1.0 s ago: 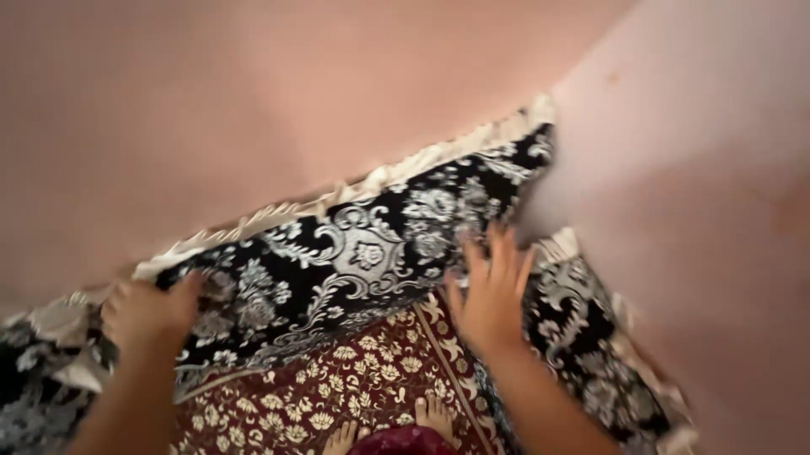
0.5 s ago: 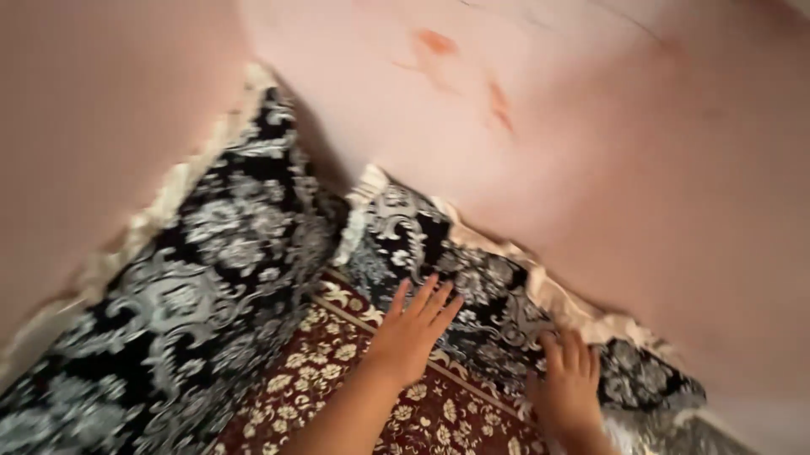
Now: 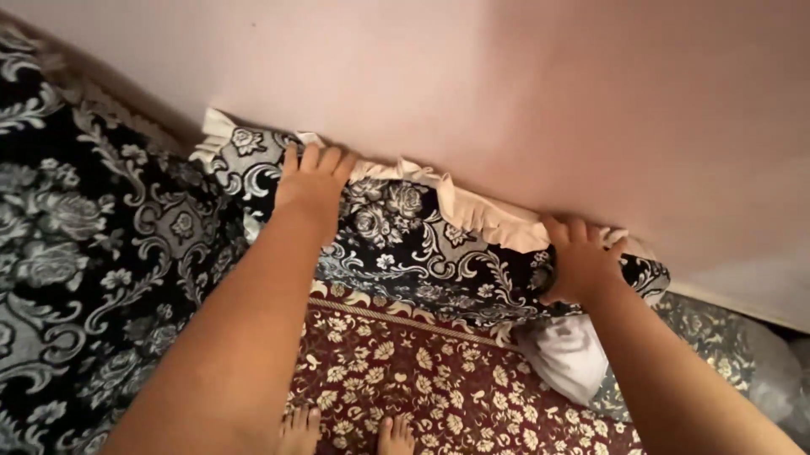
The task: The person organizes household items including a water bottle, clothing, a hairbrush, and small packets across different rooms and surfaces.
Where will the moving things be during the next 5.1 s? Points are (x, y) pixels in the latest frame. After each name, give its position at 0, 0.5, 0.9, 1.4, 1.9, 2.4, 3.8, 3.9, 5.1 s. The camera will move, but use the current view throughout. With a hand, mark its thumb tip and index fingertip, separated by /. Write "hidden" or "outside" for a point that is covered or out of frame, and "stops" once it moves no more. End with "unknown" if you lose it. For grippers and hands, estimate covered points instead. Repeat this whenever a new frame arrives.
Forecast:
black floral cushion with cream ruffle: (430, 246) (409, 261) (394, 244) (384, 239) (391, 244) (392, 249) stops
left hand: (318, 228)/(350, 148) (238, 226)/(254, 216) (192, 182)/(210, 175) (228, 174)/(200, 157) (363, 256)/(355, 190) (279, 249)/(244, 166) outside outside outside
right hand: (543, 308)/(548, 220) (563, 300)/(553, 271) (557, 274)/(551, 255) (571, 250)/(584, 256) (448, 257)/(462, 220) (496, 277)/(536, 237) outside outside outside

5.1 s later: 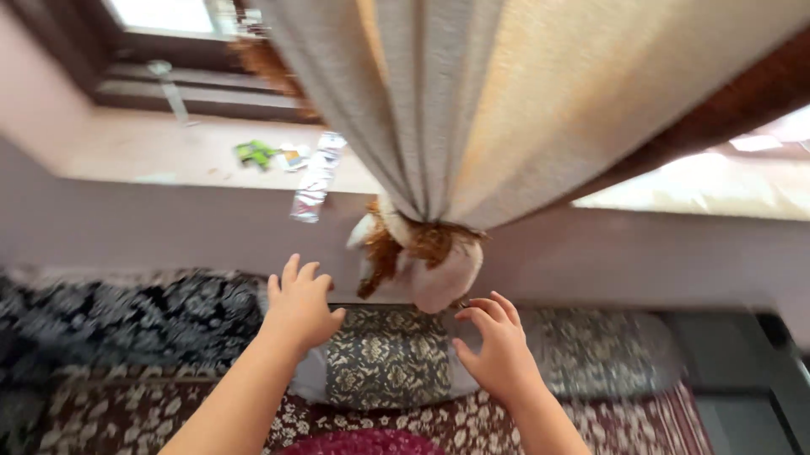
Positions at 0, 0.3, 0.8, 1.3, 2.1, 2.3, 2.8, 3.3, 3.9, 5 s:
small green packets: (256, 154) (256, 154) (256, 154) (267, 160) (273, 167) (275, 169) (281, 175) (272, 178) (230, 197) hidden
strip of silver and yellow sachets: (318, 177) (318, 177) (318, 177) (318, 177) (337, 183) (351, 185) (360, 191) (320, 191) (271, 185) outside
left hand: (340, 315)/(327, 287) (305, 337)/(287, 309) (233, 242)/(218, 209) (271, 176)/(258, 133) (265, 181)/(270, 170) (268, 189)/(271, 175) (264, 184)/(275, 165) (249, 173)/(255, 172) (243, 194)/(238, 189) outside
right hand: (458, 347)/(461, 319) (393, 307)/(390, 285) (295, 230)/(295, 209) (284, 184)/(287, 162) (325, 189)/(346, 165) (341, 189)/(368, 162) (362, 185)/(363, 174) (317, 181)/(321, 167) (281, 189)/(271, 182) outside

